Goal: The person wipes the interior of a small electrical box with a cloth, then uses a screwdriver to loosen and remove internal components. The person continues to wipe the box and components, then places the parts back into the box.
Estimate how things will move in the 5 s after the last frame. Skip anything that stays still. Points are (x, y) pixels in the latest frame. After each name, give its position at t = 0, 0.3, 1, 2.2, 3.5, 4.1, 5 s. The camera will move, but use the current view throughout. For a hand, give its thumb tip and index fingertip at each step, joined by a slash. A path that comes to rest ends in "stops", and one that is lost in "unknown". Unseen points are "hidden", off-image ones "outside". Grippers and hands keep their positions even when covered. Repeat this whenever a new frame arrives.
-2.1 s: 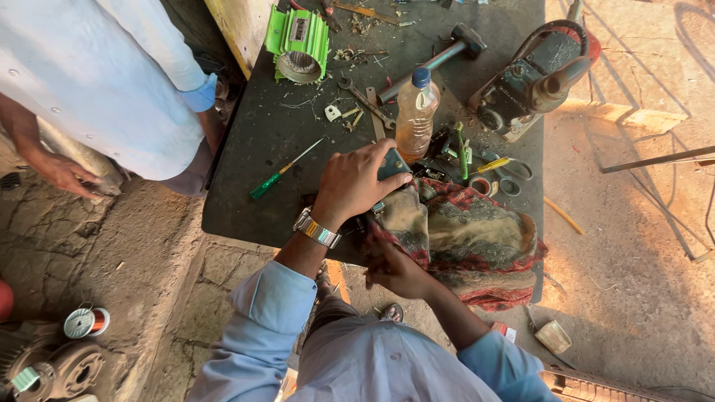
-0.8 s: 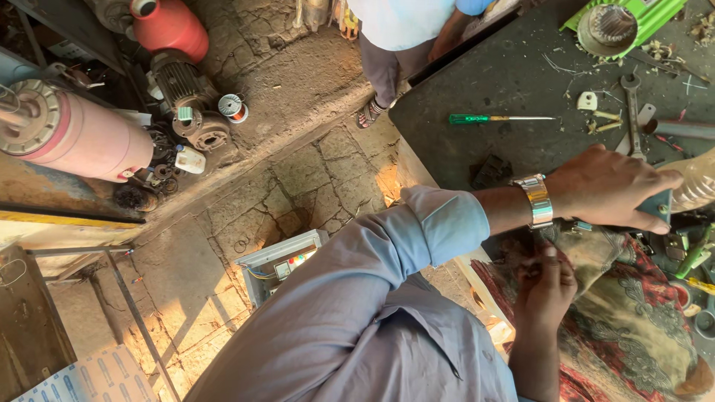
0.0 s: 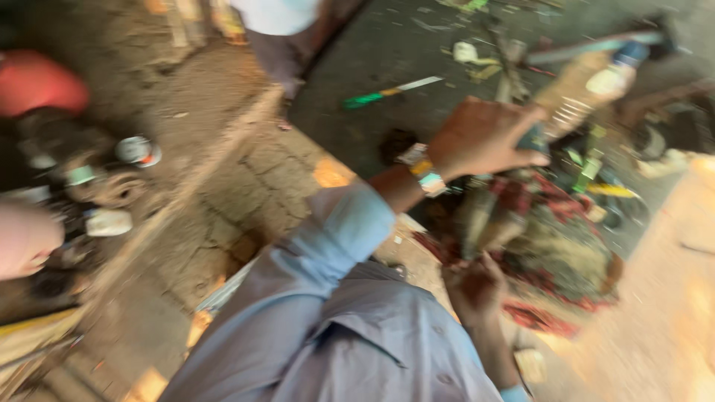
blue-grey metal electrical box: (525, 143) (517, 145) (519, 146) (515, 157) (514, 157) (498, 158) (492, 165)
red and beige patterned cloth: (536, 251) (531, 246) (531, 249) (520, 251) (508, 244) (487, 238) (552, 255)
left hand: (543, 163)/(539, 115) (537, 164)/(532, 113) (535, 168)/(533, 116) (537, 168)/(540, 118) (524, 177)/(549, 111) (514, 172)/(524, 131) (502, 169)/(510, 130)
right hand: (486, 252)/(481, 257) (467, 231)/(458, 229) (427, 212)/(436, 211) (400, 210)/(405, 212) (410, 210)/(415, 206) (400, 221)/(408, 211) (494, 216)/(481, 196)

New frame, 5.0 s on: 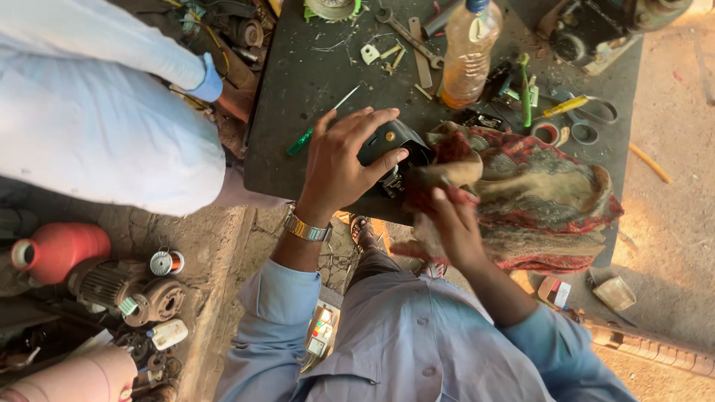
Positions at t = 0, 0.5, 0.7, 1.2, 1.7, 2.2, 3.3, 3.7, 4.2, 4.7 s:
blue-grey metal electrical box: (393, 154) (398, 154) (399, 153) (380, 123) (384, 119) (410, 123) (371, 163) (370, 166) (376, 165) (382, 160)
red and beige patterned cloth: (514, 199) (523, 192) (521, 187) (503, 184) (504, 190) (502, 188) (509, 187) (511, 184) (519, 190) (516, 188)
left hand: (403, 153)/(392, 112) (408, 162)/(395, 118) (409, 161)/(397, 118) (384, 98)/(362, 70) (391, 104)/(371, 77) (428, 123)/(411, 87) (363, 178)/(361, 142) (362, 178)/(360, 142) (363, 176)/(359, 138) (368, 168)/(363, 133)
right hand: (438, 189)/(422, 175) (438, 183)/(428, 181) (424, 166)/(410, 166) (382, 199)/(392, 173) (379, 213)/(390, 172) (418, 217)/(414, 202) (394, 199)/(389, 188) (398, 187)/(396, 194) (435, 176)/(423, 165) (433, 180)/(411, 169)

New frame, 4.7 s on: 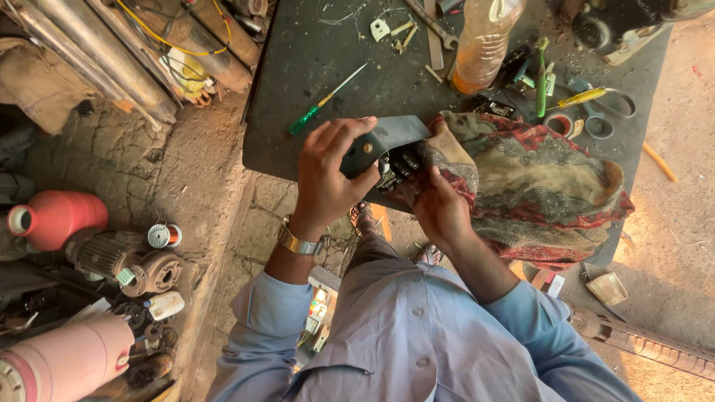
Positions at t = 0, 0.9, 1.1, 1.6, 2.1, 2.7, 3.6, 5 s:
blue-grey metal electrical box: (385, 152) (354, 157) (350, 155) (358, 154) (370, 162) (375, 167) (388, 131) (380, 120)
red and beige patterned cloth: (523, 188) (524, 189) (531, 187) (527, 194) (511, 190) (520, 186) (509, 182) (504, 195)
left hand: (371, 159)/(368, 123) (301, 155)/(288, 128) (270, 167)/(279, 139) (275, 165)/(290, 134) (324, 171)/(308, 144) (325, 165)/(311, 143) (376, 120)/(349, 87) (351, 105)/(333, 82)
right hand: (438, 175)/(416, 162) (482, 172)/(479, 166) (469, 185)/(471, 183) (488, 192)/(490, 179) (409, 185)/(398, 207) (457, 176)/(444, 179) (393, 202)/(401, 182) (383, 195)/(380, 180)

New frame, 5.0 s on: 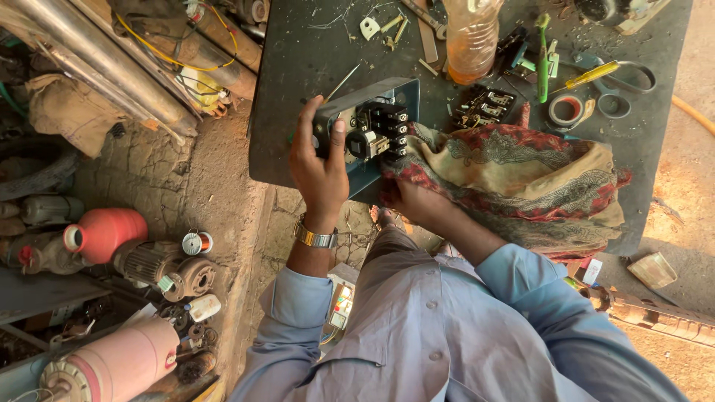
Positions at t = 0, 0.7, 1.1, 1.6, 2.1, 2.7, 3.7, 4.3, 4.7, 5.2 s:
blue-grey metal electrical box: (371, 132) (387, 127) (381, 108) (446, 127) (435, 128) (433, 130) (348, 132) (361, 160) stops
red and beige patterned cloth: (514, 188) (543, 204) (544, 202) (546, 205) (540, 203) (540, 204) (533, 199) (534, 193) (537, 197) (540, 197)
black ribbed plastic cover: hidden (367, 178) (367, 178) (363, 164) (353, 123) (326, 82) stops
green-handled screwdriver: (333, 92) (333, 92) (333, 92) (333, 92) (315, 120) (278, 85) (295, 79) stops
left hand: (339, 121)/(320, 98) (350, 124)/(322, 79) (346, 123)/(325, 81) (377, 169)/(348, 129) (349, 143)/(349, 115) (332, 102)/(320, 67) (313, 105)/(324, 88) (351, 147)/(345, 157) (401, 188)/(403, 187) (341, 142)/(336, 142)
right hand: (388, 197)/(384, 183) (465, 179)/(465, 170) (442, 185)/(445, 174) (426, 190)/(440, 201) (422, 190)/(433, 196) (423, 191)/(438, 205) (498, 182)/(501, 175) (489, 186)/(502, 176) (485, 191)/(497, 174) (489, 190)/(501, 180)

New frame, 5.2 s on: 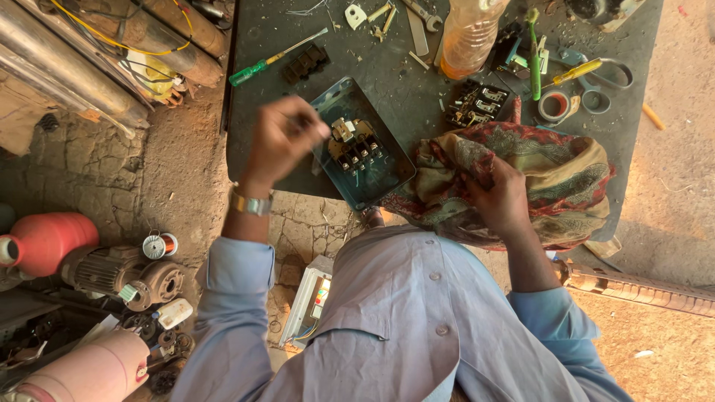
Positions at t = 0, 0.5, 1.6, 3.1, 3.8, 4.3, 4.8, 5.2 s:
blue-grey metal electrical box: (357, 143) (357, 143) (357, 143) (335, 133) (341, 135) stops
red and beige patterned cloth: (512, 184) (512, 184) (498, 182) (476, 174) (482, 179) (486, 180) (481, 182) (487, 173)
left hand: (326, 126)/(320, 127) (384, 165)/(372, 124) (385, 143)/(368, 108) (331, 160)/(324, 152) (333, 156)/(322, 155) stops
right hand: (465, 178)/(477, 168) (466, 178)/(479, 174) (483, 171)/(489, 165) (355, 193)/(370, 182) (373, 215)/(376, 198) (382, 207)/(379, 200) (379, 215)/(361, 196) (387, 199)/(377, 177)

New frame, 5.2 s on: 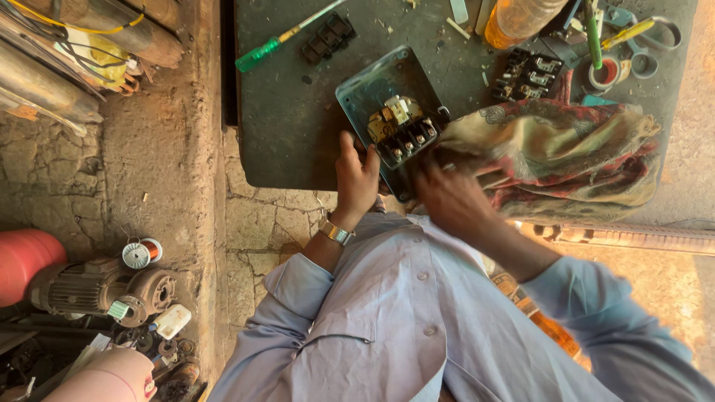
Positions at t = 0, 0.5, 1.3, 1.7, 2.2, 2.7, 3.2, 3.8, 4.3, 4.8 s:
red and beige patterned cloth: (547, 156) (545, 159) (548, 160) (537, 159) (533, 164) (543, 159) (542, 163) (536, 161) (552, 153) (545, 154)
left hand: (375, 145)/(363, 144) (375, 146)/(364, 146) (377, 145)/(365, 141) (370, 143)/(365, 143) (372, 146)/(368, 144) (376, 147)/(367, 149) (374, 148)/(363, 147) (372, 146)/(361, 145) (389, 156)/(372, 168) (359, 136)/(351, 137)
right hand: (434, 188)/(418, 164) (438, 196)/(405, 185) (444, 186)/(435, 169) (414, 203)/(393, 164) (390, 194)/(385, 154) (442, 179)/(443, 170) (419, 205)/(414, 188) (435, 207)/(422, 196) (585, 142)/(589, 138) (535, 154)/(537, 149)

